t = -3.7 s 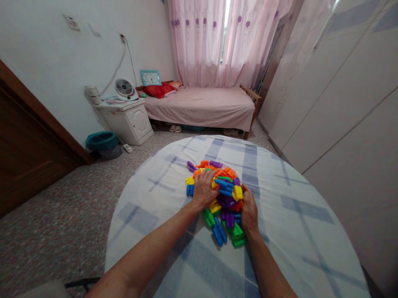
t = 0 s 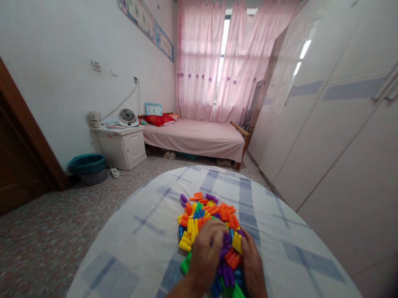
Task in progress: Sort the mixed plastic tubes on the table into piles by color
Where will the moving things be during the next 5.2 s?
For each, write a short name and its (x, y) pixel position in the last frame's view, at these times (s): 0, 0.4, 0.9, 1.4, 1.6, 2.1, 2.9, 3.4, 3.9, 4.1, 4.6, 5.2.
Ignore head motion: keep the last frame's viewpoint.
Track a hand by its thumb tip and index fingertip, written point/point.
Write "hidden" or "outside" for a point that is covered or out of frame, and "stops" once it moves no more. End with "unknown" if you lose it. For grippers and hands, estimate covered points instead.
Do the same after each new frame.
pile of mixed plastic tubes: (210, 236) (211, 244) (209, 244) (210, 243) (208, 242) (211, 236) (211, 236) (211, 236) (211, 236) (211, 236) (215, 239) (216, 241)
orange tube piece: hidden (185, 222) (185, 222) (185, 222) (185, 222) (179, 218) (180, 209) (170, 199) (165, 206) stops
left hand: (216, 225)/(220, 223) (176, 212)/(182, 211) (181, 213)/(187, 212) (180, 213)/(186, 218) (178, 212)/(184, 212) (183, 218)/(184, 208) (182, 212)/(184, 203) (174, 208)/(178, 204) (186, 202)/(190, 195) (192, 202)/(194, 199) (201, 211)/(204, 205) (209, 204)/(206, 198)

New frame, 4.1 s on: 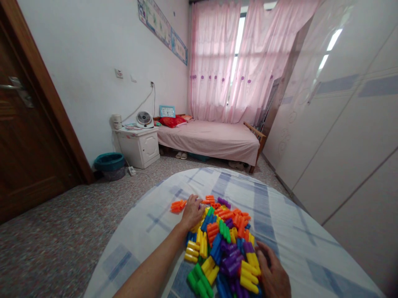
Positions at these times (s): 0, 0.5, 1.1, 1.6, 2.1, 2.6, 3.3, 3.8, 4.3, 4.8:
pile of mixed plastic tubes: (223, 244) (227, 248) (230, 252) stops
orange tube piece: (209, 199) (209, 199) (213, 202) (213, 202) (195, 193) (184, 203) (177, 204) stops
orange tube piece: hidden hidden hidden hidden (222, 211) (222, 211) (225, 210) (212, 201) (180, 199) (182, 207)
yellow tube piece: (192, 252) (192, 252) (192, 252) (192, 252) (192, 252) (192, 252) (192, 252) (192, 252) (192, 252) (184, 275)
left hand: (204, 205)/(205, 202) (212, 216)/(215, 210) (221, 209)/(217, 203) (213, 206)/(212, 207) (194, 196)/(197, 191) (187, 208)/(187, 199) (227, 216)/(225, 209) (212, 208)/(214, 198) (180, 205)/(179, 197) (195, 276)/(202, 253)
right hand: (259, 250)/(255, 244) (261, 249)/(257, 244) (270, 251)/(266, 245) (272, 255)/(271, 247) stops

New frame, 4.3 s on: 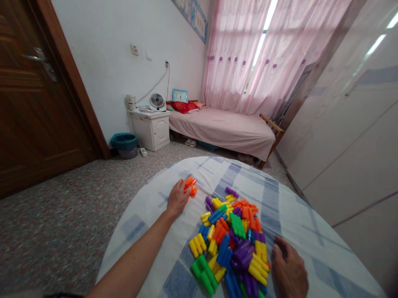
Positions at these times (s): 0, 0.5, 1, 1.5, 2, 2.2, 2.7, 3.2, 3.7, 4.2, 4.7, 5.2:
yellow tube piece: (198, 245) (198, 244) (190, 236) (172, 223) stops
yellow tube piece: hidden (206, 218) (206, 218) (206, 218) (206, 215) (206, 214) (184, 212) (174, 209) (173, 209) (173, 209) (173, 209) hidden
yellow tube piece: hidden hidden (213, 246) (213, 246) (213, 246) (213, 246) (213, 246) (213, 246) (212, 238) (207, 222) (171, 215) (180, 214)
left hand: (189, 188)/(188, 180) (200, 251)/(209, 233) (190, 238)/(195, 230) (175, 220)/(180, 213) (208, 220)/(208, 213) (207, 221)/(206, 214) (181, 211)/(184, 205) (171, 208)/(174, 200) (216, 242)/(214, 233) (203, 221)/(205, 216) (168, 212)/(172, 206) (181, 206)/(184, 184)

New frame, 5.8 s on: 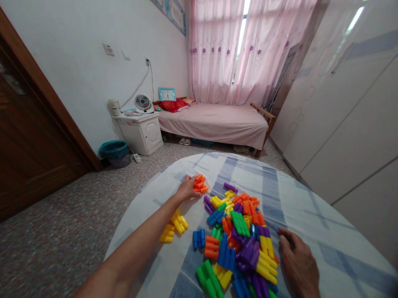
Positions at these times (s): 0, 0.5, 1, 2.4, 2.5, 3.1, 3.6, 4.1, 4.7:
orange tube piece: (198, 189) (212, 181) (210, 185) stops
orange tube piece: (200, 180) (211, 173) (208, 175) stops
orange tube piece: (203, 186) (216, 179) stops
yellow tube piece: (167, 235) (169, 234) (171, 233) (178, 213) stops
yellow tube piece: hidden hidden (167, 214) (177, 198) stops
yellow tube piece: (180, 222) (180, 222) (181, 224) (188, 205) stops
yellow tube piece: hidden (216, 202) (216, 202) (205, 187) (196, 183) (186, 191) stops
yellow tube piece: hidden hidden hidden (216, 202) (216, 202) (216, 202) (216, 201) (214, 197) (192, 197)
left hand: (201, 196)/(199, 177) (217, 185)/(209, 171) (180, 238)/(182, 217) (207, 189)/(206, 186) (198, 186)/(197, 184) (207, 194)/(207, 190) (214, 204)/(216, 196) (214, 198)/(216, 195) (181, 188)/(182, 187)

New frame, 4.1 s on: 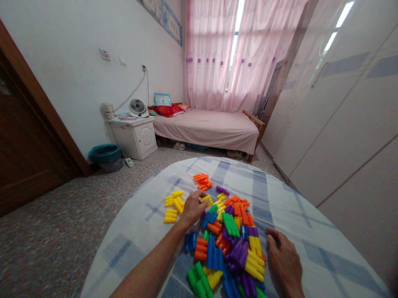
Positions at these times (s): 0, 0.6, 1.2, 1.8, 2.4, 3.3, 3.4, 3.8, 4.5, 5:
yellow tube piece: (170, 216) (170, 216) (170, 216) (170, 216) (170, 216) (170, 216) (170, 216) (170, 216) (171, 213) (180, 203)
yellow tube piece: (170, 202) (170, 202) (170, 202) (170, 202) (170, 202) (170, 202) (170, 202) (170, 202) (171, 201) (181, 196)
yellow tube piece: (179, 204) (179, 204) (179, 204) (179, 204) (179, 204) (179, 204) (179, 204) (179, 204) (181, 205) (188, 200)
yellow tube piece: (206, 199) (185, 200) (164, 200) stops
blue tube piece: (209, 218) (209, 218) (211, 216) (212, 204) (211, 212) (162, 246) stops
blue tube piece: (190, 242) (190, 242) hidden hidden hidden (192, 246) (191, 247) (171, 242) (166, 231) (166, 231)
left hand: (206, 201)/(208, 198) (174, 191)/(175, 191) (214, 224)/(211, 215) (214, 211)/(214, 211) (217, 214)/(214, 216) (191, 252)/(201, 232) (194, 251)/(203, 235) (172, 239)/(179, 228) (174, 220)/(170, 195) (184, 210)/(180, 192)

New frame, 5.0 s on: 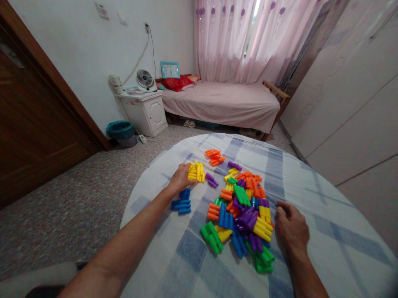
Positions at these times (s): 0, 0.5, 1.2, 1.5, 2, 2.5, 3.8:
pile of mixed plastic tubes: (241, 213) (241, 213) (241, 213) (241, 213) (241, 213) (241, 213) (251, 213)
blue tube piece: (226, 218) (226, 218) (226, 218) (227, 219) (223, 212) (178, 191) (177, 193)
left hand: (196, 181)/(193, 165) (194, 202)/(196, 191) (233, 238)/(234, 210) (230, 228)/(234, 212) (222, 223)/(223, 201) (178, 194)/(177, 187) (248, 208)/(249, 193)

